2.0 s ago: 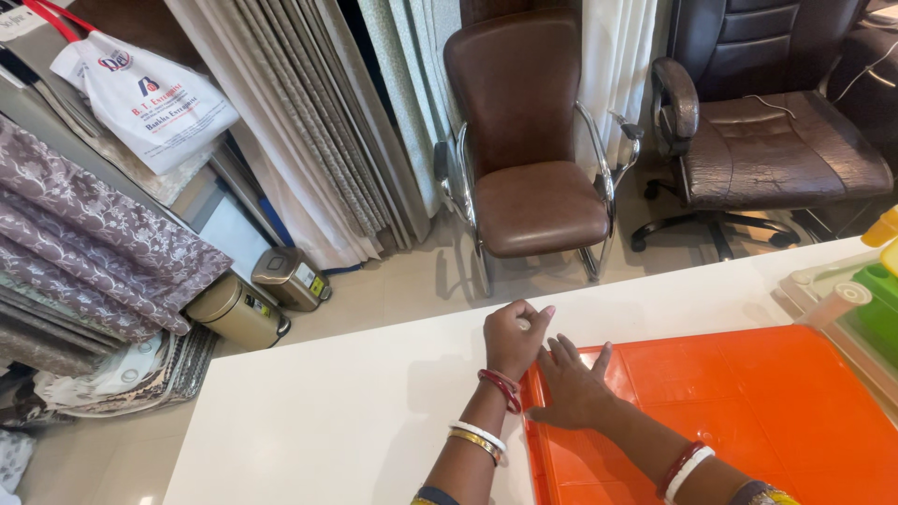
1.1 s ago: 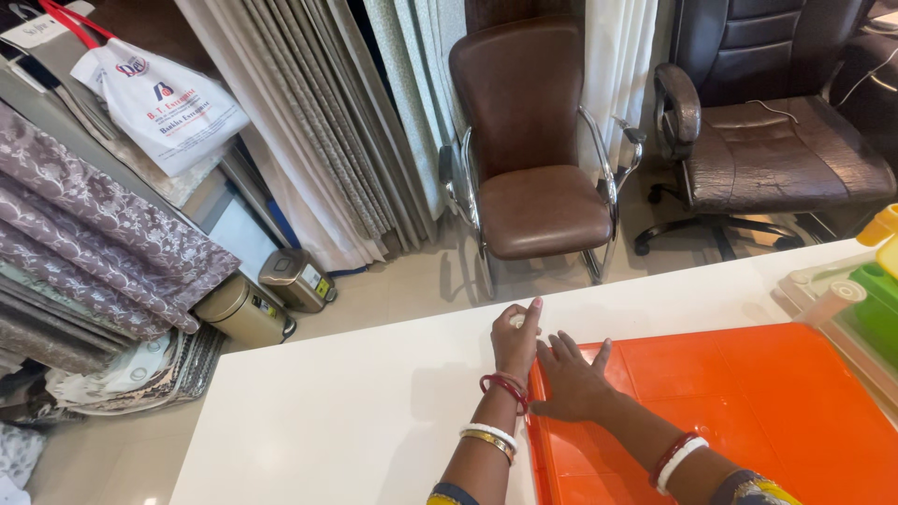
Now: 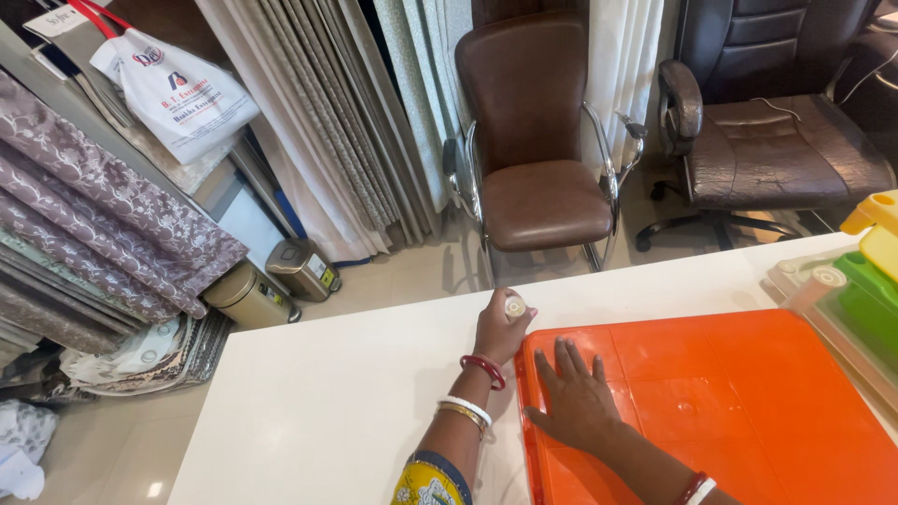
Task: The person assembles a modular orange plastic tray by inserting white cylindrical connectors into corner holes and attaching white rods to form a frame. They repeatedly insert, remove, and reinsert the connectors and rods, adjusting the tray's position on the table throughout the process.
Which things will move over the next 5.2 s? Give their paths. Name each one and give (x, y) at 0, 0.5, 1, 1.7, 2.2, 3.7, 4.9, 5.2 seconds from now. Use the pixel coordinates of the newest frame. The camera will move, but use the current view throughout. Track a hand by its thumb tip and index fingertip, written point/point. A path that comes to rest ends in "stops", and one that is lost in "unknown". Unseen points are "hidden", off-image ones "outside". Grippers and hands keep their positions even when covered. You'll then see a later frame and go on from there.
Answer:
left hand: (534, 310)/(518, 300) (536, 294)/(532, 316) (548, 306)/(533, 316) (545, 322)/(535, 330) outside/(571, 490) (581, 494)/(560, 493) (570, 484)/(561, 504) (567, 480)/(566, 499)
right hand: (530, 414)/(543, 352) (533, 421)/(544, 358) (533, 420)/(547, 357) (537, 432)/(548, 365) (539, 422)/(538, 366) (590, 501)/(566, 476) outside/(565, 488) outside/(569, 493)

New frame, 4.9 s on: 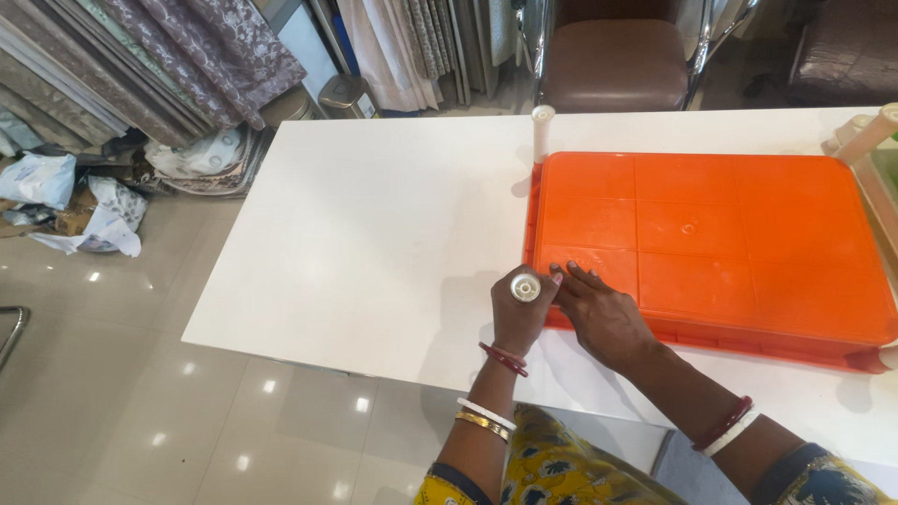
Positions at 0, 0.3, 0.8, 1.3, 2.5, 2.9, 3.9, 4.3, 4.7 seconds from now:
short white plastic leg: (526, 290) (525, 292) (527, 292) (534, 291) (532, 311) stops
left hand: (557, 278)/(545, 293) (555, 276)/(550, 294) (561, 266)/(535, 274) (546, 280)/(520, 289) (660, 337)/(684, 309) (733, 349)/(773, 318) (754, 346)/(776, 315) (753, 345)/(774, 312) (771, 346)/(784, 313)
right hand: (577, 305)/(552, 288) (578, 304)/(555, 291) (579, 305)/(553, 292) (570, 307)/(552, 285) (849, 364)/(897, 352) outside outside outside outside

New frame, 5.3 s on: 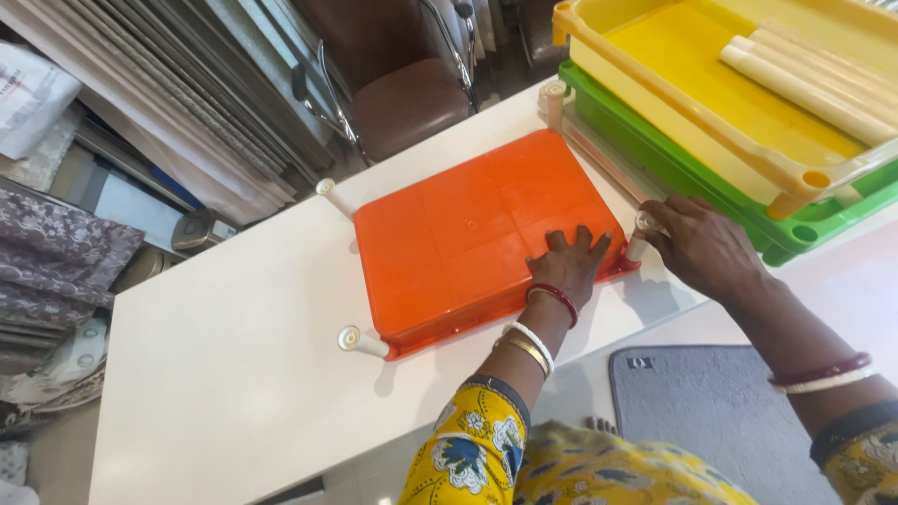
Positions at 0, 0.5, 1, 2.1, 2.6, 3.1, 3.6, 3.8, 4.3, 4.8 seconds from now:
left hand: (578, 266)/(604, 227) (577, 266)/(603, 227) (575, 269)/(602, 229) (573, 269)/(601, 229) (588, 265)/(569, 231) (559, 189)/(539, 156) (579, 181)/(551, 135) (579, 183)/(549, 139) stops
right hand: (645, 233)/(645, 211) (641, 234)/(642, 197) (639, 230)/(643, 210) (630, 235)/(623, 195) (571, 146)/(573, 110) (556, 130)/(551, 95) (559, 106)/(566, 98) (557, 109)/(564, 103) (554, 118)/(557, 106) (547, 117)/(563, 111)

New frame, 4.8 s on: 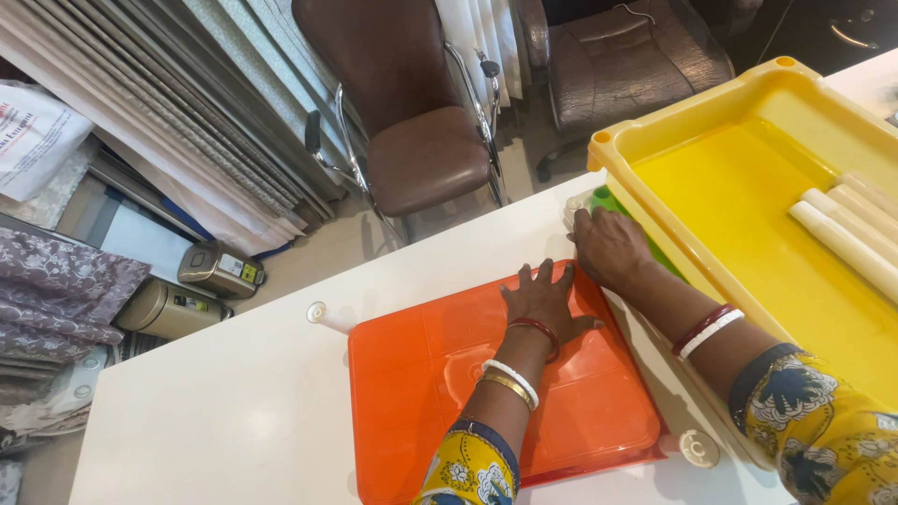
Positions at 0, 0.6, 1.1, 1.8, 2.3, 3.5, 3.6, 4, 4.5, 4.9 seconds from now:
orange plastic tray: (491, 386) (491, 386) (491, 386) (487, 380) (470, 360) (438, 369) (432, 374) (427, 394) (456, 449) outside
short white plastic leg: (330, 318) (330, 318) (330, 318) (327, 316) (277, 314) outside outside outside outside outside
short white plastic leg: (689, 446) (689, 446) (689, 446) (684, 442) (665, 456) hidden hidden hidden hidden hidden
short white plastic leg: (578, 241) (579, 248) (579, 250) (580, 241) (593, 209) (683, 386) (671, 397) (667, 473) outside outside
left hand: (599, 326)/(567, 262) (601, 329)/(567, 264) (596, 329)/(566, 270) (365, 345)/(357, 367) (287, 341)/(336, 338) (215, 411)/(277, 375) (217, 407)/(264, 376) (464, 427)/(412, 343) (476, 484)/(450, 405) outside
right hand: (570, 235)/(589, 229) (577, 240)/(584, 229) (572, 264)/(589, 211) (573, 291)/(604, 285) (557, 262)/(575, 258) (477, 394)/(467, 287) (472, 400)/(464, 293) (466, 411)/(466, 299) (507, 456)/(500, 357) outside/(515, 448)

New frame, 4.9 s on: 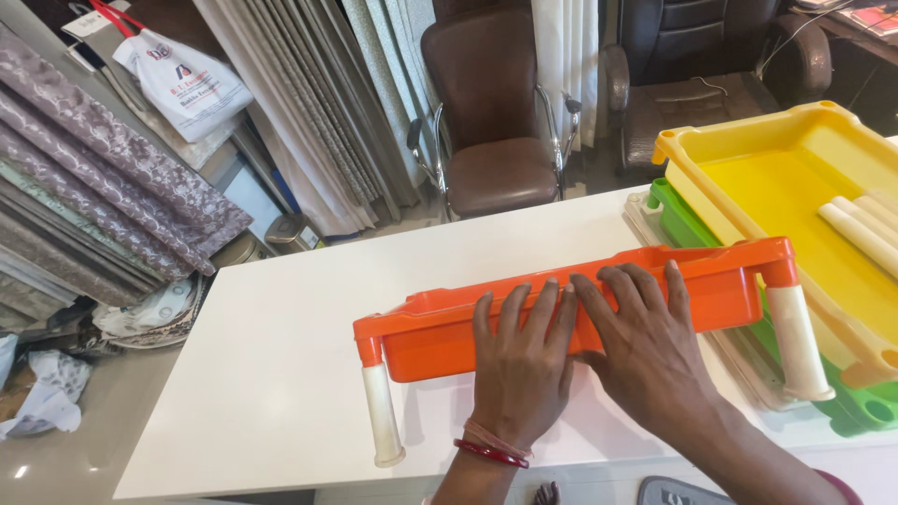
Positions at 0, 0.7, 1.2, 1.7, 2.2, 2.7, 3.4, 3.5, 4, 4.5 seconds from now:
orange plastic tray: (572, 316) (571, 337) (550, 305) (536, 286) (528, 278) stops
short white plastic leg: (382, 414) (440, 492) (433, 428) (433, 380) hidden hidden hidden hidden hidden hidden
short white plastic leg: (797, 341) (746, 412) (695, 376) (673, 339) hidden hidden hidden hidden hidden hidden
long white plastic rod: (860, 238) (860, 238) (860, 238) (860, 238) (860, 238) (855, 290) (825, 223) (804, 214) (656, 209) (628, 170)
left hand: (570, 352)/(566, 288) (582, 424)/(593, 387) (561, 400)/(569, 360) (566, 379)/(560, 328) (702, 344)/(670, 265) (875, 292)/(864, 230) (804, 225)/(818, 191) (774, 216)/(787, 175) (647, 220)/(643, 195) (630, 192)/(621, 166)
right hand: (581, 358)/(579, 277) (595, 420)/(600, 377) (579, 389)/(581, 359) (574, 363)/(574, 318) (675, 328)/(681, 265) (855, 303)/(878, 288) (817, 238)/(811, 212) (787, 217)/(800, 190) (647, 215)/(665, 195) (621, 180)/(634, 164)

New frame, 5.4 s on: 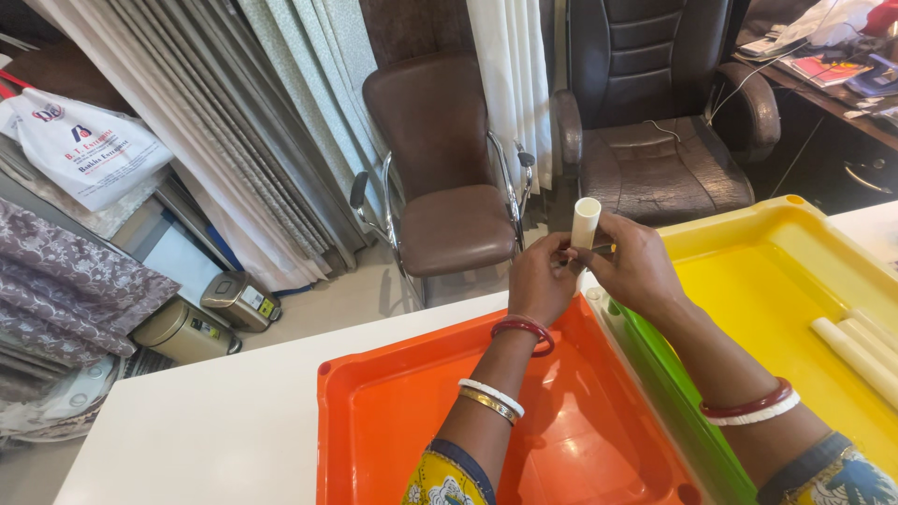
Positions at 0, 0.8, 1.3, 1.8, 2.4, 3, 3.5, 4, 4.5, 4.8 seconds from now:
long white plastic rod: (581, 243) (581, 238) (580, 238) (585, 236) (584, 237) (578, 238) (590, 263) stops
left hand: (582, 258)/(577, 239) (585, 245)/(567, 194) (583, 243)/(574, 179) (584, 239)/(573, 179) (577, 224)/(562, 179) (570, 227)/(559, 189) (587, 229)/(577, 189) (593, 233)/(572, 201) (596, 245)/(582, 208) (593, 242)/(585, 201)
right hand: (572, 253)/(583, 230) (579, 235)/(588, 188) (581, 223)/(579, 187) (573, 215)/(582, 191) (571, 207)/(582, 193) (565, 208)/(584, 197) (589, 225)/(598, 213) (590, 229)/(595, 210) (575, 226)/(607, 213) (588, 230)/(595, 211)

